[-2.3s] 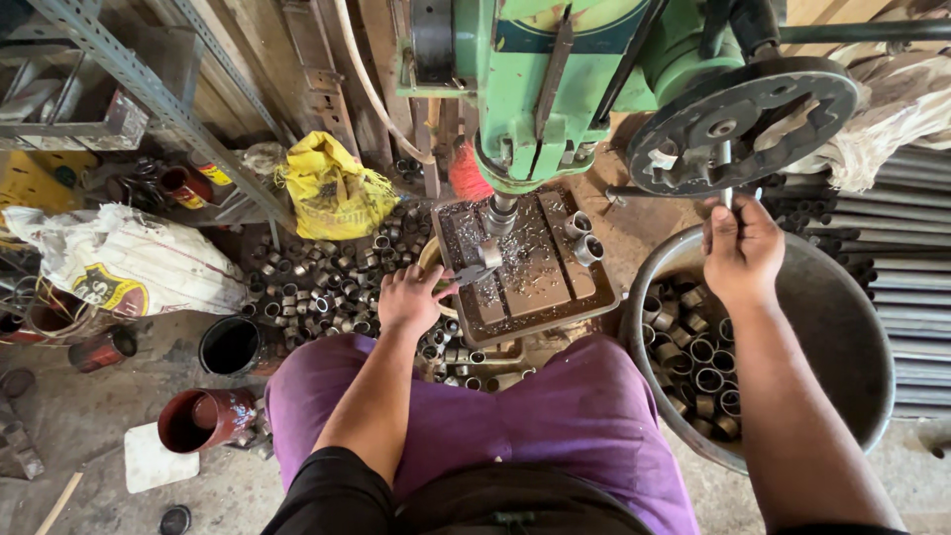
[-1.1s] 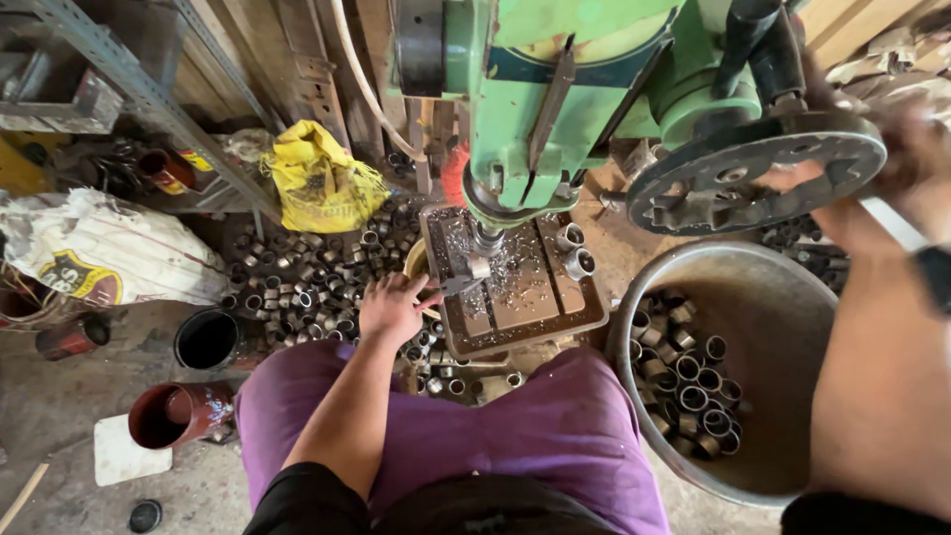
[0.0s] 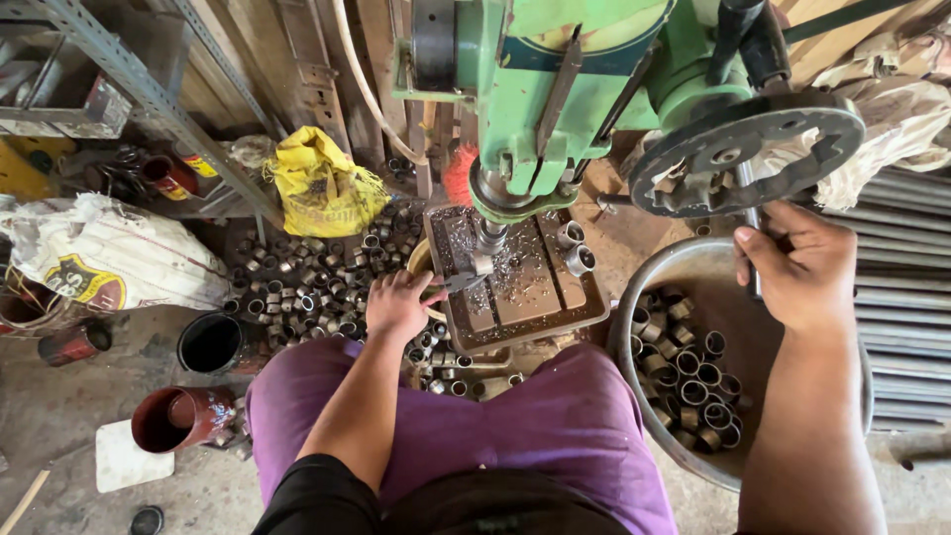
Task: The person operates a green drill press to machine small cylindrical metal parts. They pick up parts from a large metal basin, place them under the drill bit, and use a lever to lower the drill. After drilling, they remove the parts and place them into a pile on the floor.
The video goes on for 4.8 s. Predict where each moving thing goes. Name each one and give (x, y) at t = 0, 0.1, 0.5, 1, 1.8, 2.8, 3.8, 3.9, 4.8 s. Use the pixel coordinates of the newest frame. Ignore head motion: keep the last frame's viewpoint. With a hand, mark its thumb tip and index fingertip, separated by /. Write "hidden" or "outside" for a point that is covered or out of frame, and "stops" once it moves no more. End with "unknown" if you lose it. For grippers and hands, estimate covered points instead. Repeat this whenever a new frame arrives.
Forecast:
red-handled pliers: (450, 284) (451, 283) (453, 283) (452, 272) (323, 317) (377, 292) (521, 355) (515, 355) (450, 291)
short metal sleeve: hidden hidden hidden hidden hidden hidden (579, 337) (568, 336) (480, 269)
drill press feed lever with black knobs: (749, 208) (744, 204) (734, 198) (892, 187) stops
left hand: (439, 295)/(429, 274) (439, 292)/(429, 276) (444, 292)/(430, 274) (428, 289)/(431, 261) (334, 332)/(308, 307) (364, 323)/(357, 306) (484, 372)/(497, 348) (481, 374)/(493, 349) (425, 303)/(421, 287)
right hand: (742, 230)/(735, 216) (739, 228)/(736, 207) (738, 235)/(737, 221) (808, 292)/outside (743, 381)/(779, 367) (684, 404)/(705, 379) (591, 344)/(583, 318) (576, 346)/(572, 317) (628, 340)/(630, 349)

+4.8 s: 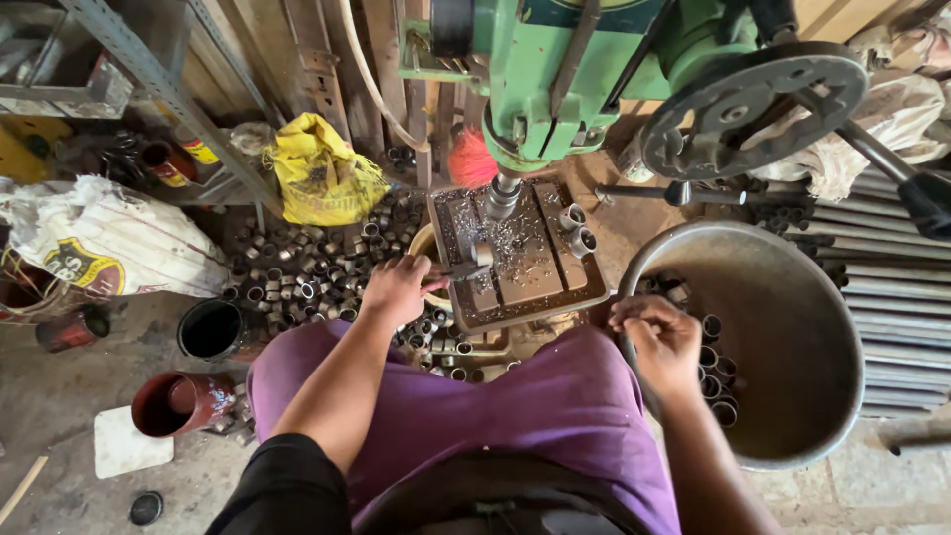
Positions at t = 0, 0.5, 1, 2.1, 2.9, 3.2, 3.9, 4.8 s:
drill press feed lever with black knobs: (874, 152) (886, 162) (757, 198) (734, 189) (730, 190) (729, 189) (722, 190) outside
left hand: (427, 285)/(423, 270) (436, 274)/(432, 255) (436, 275)/(432, 253) (435, 280)/(428, 258) stops
right hand: (630, 318)/(631, 327) (825, 269)/(828, 253) (736, 221)/(749, 205) (713, 205)/(717, 208) (707, 201)/(715, 211) (705, 204)/(715, 218) (701, 204)/(706, 210) (801, 32)/(752, 21)

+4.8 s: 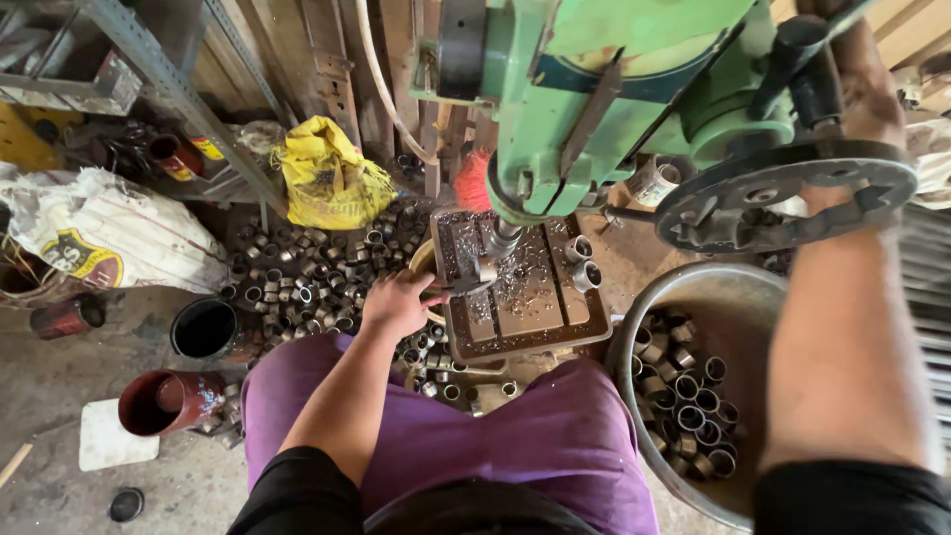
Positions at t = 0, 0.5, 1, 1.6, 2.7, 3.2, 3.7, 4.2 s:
red-handled pliers: (452, 288) (453, 287) (456, 285) (458, 283) (339, 300) (398, 292) (515, 338) (524, 354)
short metal sleeve: hidden hidden hidden hidden hidden (684, 351) (631, 331) (578, 337)
drill press feed lever with black knobs: (840, 30) (790, 242) (771, 243) (905, 228) stops
left hand: (430, 302)/(429, 281) (440, 297)/(431, 277) (439, 295)/(433, 273) (441, 291)/(434, 277) (356, 316)/(313, 298) (379, 321)/(375, 306) (476, 352)/(486, 345) (477, 381)/(505, 363)
right hand: (835, 87)/(783, 70) (758, 267)/(755, 249) (755, 260)/(755, 264) (853, 318)/outside (648, 360)/(680, 363) (707, 353)/(689, 340) (661, 338)/(622, 319) (585, 362)/(587, 319)

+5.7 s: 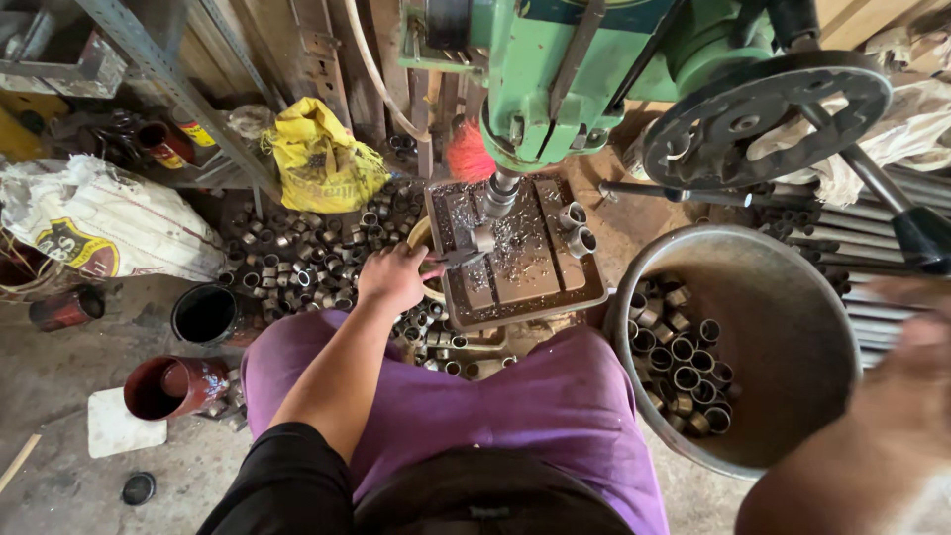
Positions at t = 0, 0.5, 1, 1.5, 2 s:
drill press feed lever with black knobs: (877, 181) (783, 192) (795, 186) stops
right hand: (876, 281)/(893, 253) (764, 216)/(769, 204) (782, 215)/(779, 203) (774, 214)/(773, 201) (772, 218)/(771, 205)

